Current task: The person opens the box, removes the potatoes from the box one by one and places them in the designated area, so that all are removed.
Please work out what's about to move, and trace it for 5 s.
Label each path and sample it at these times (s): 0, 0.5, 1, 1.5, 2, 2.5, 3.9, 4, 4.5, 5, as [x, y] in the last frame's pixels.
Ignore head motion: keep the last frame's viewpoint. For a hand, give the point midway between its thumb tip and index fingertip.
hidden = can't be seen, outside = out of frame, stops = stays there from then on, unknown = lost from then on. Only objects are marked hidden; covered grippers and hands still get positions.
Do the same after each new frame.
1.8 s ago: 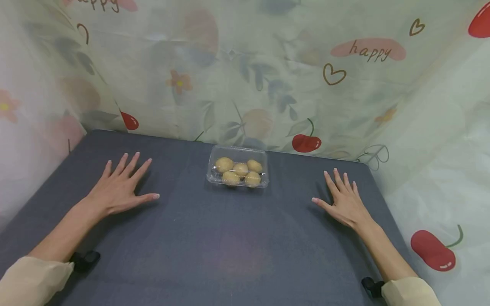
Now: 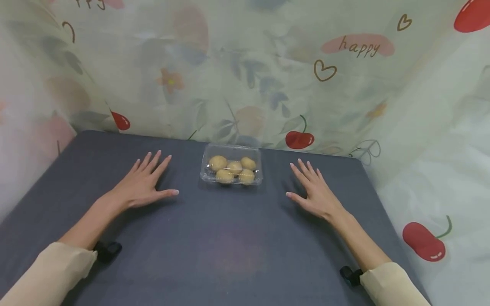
left hand: [176, 173] [189, 171] [198, 168] [206, 167] stops
right hand: [287, 179] [280, 179] [274, 178] [271, 177] [263, 176] [261, 178] [258, 178] [258, 178] [258, 176] [261, 166]

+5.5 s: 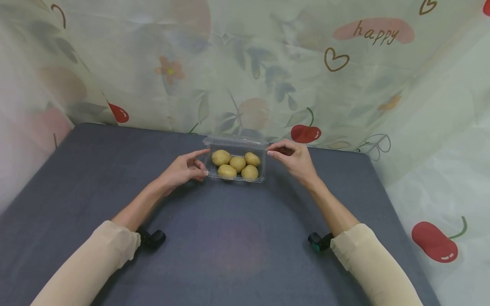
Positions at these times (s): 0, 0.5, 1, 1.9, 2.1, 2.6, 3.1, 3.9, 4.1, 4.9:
clear plastic box lid: [236, 143] [238, 133] [240, 126] [240, 118] stops
right hand: [268, 152] [269, 140] [271, 127] [270, 111] [270, 110] [270, 118] [266, 133] [258, 149] [256, 153] [249, 157]

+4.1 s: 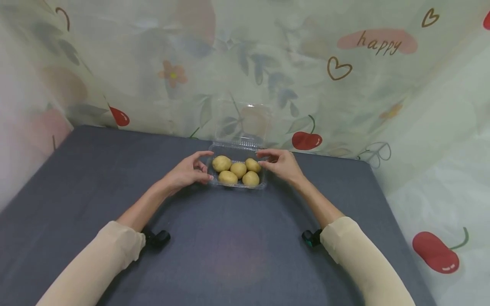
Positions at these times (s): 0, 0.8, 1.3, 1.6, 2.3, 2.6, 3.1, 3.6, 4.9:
small oval yellow potato: [253, 165] [253, 165] [253, 165] [253, 165] [254, 161] [257, 158] [265, 156] [271, 156] [294, 154]
right hand: [257, 158] [250, 162] [249, 163] [249, 163] [254, 158] [256, 155] [265, 154] [272, 154] [291, 154]

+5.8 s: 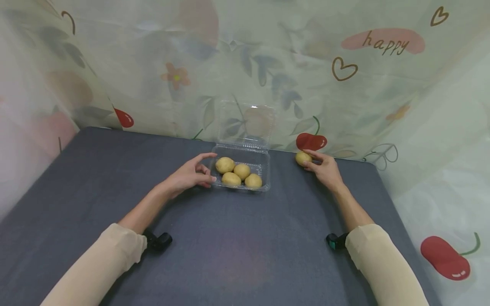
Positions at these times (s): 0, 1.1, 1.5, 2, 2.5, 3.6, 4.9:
right hand: [301, 156] [306, 158] [312, 155] [311, 153] [301, 153] [278, 164] [257, 175]

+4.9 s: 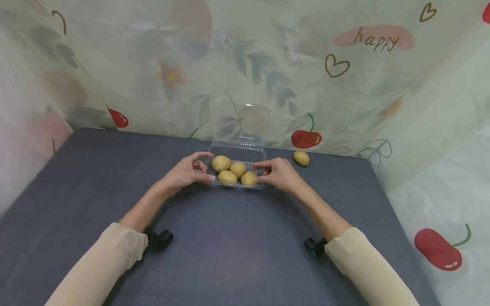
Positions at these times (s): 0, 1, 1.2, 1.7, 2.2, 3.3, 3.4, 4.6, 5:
small round yellow potato: [249, 179] [248, 179] [249, 178] [250, 174] [256, 171] [275, 165] [277, 165] [303, 157] [311, 153]
right hand: [253, 173] [246, 177] [246, 176] [248, 172] [253, 168] [271, 162] [272, 162] [298, 158] [305, 154]

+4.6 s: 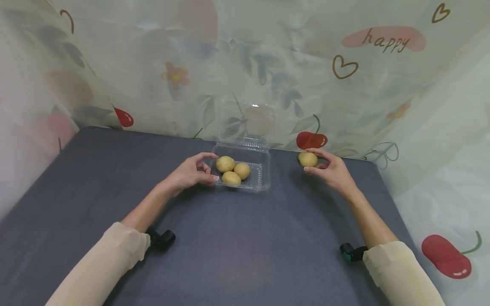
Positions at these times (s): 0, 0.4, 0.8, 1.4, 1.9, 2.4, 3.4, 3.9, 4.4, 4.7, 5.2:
small round yellow potato: [308, 159] [316, 155] [320, 153] [324, 154] [325, 157] [322, 160] [320, 161] [320, 161] [320, 161] [320, 161] hidden
right hand: [303, 160] [310, 155] [315, 152] [319, 152] [320, 155] [318, 158] [318, 157] [319, 154] [315, 154] [308, 155] [295, 156]

